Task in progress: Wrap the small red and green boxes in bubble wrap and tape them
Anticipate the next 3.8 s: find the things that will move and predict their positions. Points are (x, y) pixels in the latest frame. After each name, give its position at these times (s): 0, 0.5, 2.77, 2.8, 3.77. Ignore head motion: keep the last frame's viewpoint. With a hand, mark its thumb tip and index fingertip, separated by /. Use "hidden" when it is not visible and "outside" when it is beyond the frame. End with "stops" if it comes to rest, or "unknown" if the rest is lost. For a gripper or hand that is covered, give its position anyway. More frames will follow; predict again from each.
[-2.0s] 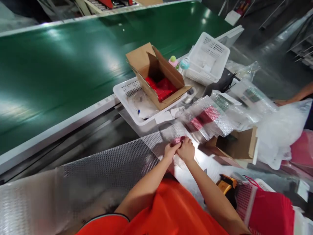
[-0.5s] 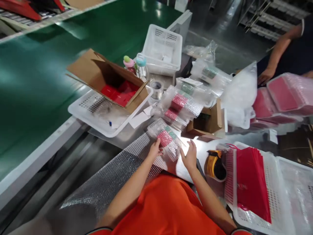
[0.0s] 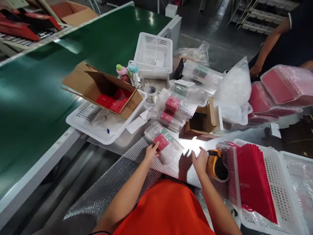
bubble-wrapped red and green boxes: (163, 142) (160, 144) (152, 153) (152, 153) (161, 143)
long bubble wrap sheet: (120, 178) (115, 184) (106, 192) (106, 191) (109, 189)
left hand: (160, 140)/(159, 145) (157, 143)/(154, 149) (142, 151)/(146, 154) (142, 151)/(146, 154) unknown
right hand: (193, 151)/(198, 147) (163, 139)/(165, 133) unknown

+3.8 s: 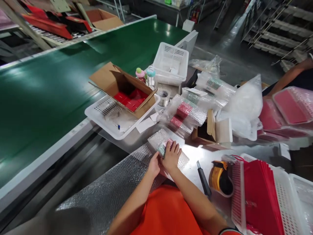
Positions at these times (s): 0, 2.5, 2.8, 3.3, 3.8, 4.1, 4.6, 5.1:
bubble-wrapped red and green boxes: (167, 148) (176, 137) (176, 140) stops
long bubble wrap sheet: (113, 186) (129, 170) (124, 176) (120, 179) (119, 176) (116, 179) (112, 182) (116, 177)
black utility knife: (203, 179) hidden hidden hidden (192, 174) (162, 146) (163, 151) (200, 171)
right hand: (162, 156)/(169, 141) (173, 148)/(175, 134) (175, 145)/(175, 134) (192, 164)/(193, 156) (195, 179)/(192, 173) (164, 149)/(164, 148) (169, 158)/(167, 154) (198, 170)/(202, 163)

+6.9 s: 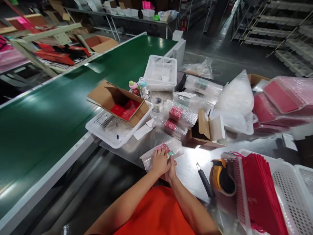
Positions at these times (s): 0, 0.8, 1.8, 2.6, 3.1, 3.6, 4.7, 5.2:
bubble-wrapped red and green boxes: (163, 153) (160, 157) (158, 157) (162, 154) (161, 155) (160, 158) (168, 142) (168, 139)
yellow tape dispenser: (222, 178) hidden (164, 155) (168, 178) (179, 183) (218, 172) (223, 173) (223, 173)
left hand: (170, 160)/(167, 153) (160, 163)/(164, 156) (161, 162)/(159, 148) (164, 166)/(162, 147) (168, 166)/(168, 145) (155, 144)/(159, 149) (165, 141)/(167, 142) (165, 139)/(166, 142)

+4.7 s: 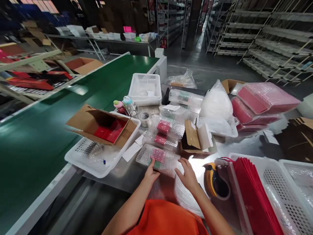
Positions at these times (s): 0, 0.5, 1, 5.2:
bubble-wrapped red and green boxes: (158, 159) (158, 154) (161, 138) (164, 135)
left hand: (156, 157)/(158, 157) (156, 155)/(157, 157) (159, 137)/(159, 138) outside
right hand: (176, 167)/(176, 160) (182, 176)/(179, 172) (186, 176)/(184, 172) (167, 184)/(163, 177)

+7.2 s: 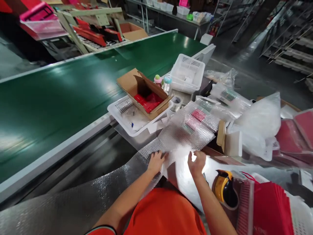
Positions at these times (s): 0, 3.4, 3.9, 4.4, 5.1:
long bubble wrap sheet: (128, 178) hidden (123, 174) stops
small red box: hidden (139, 85) (132, 144) (180, 152) (166, 150)
right hand: (189, 152)/(189, 150) (137, 88)/(139, 83) (133, 140)/(135, 132) (179, 153)/(185, 143) (165, 154)/(171, 142)

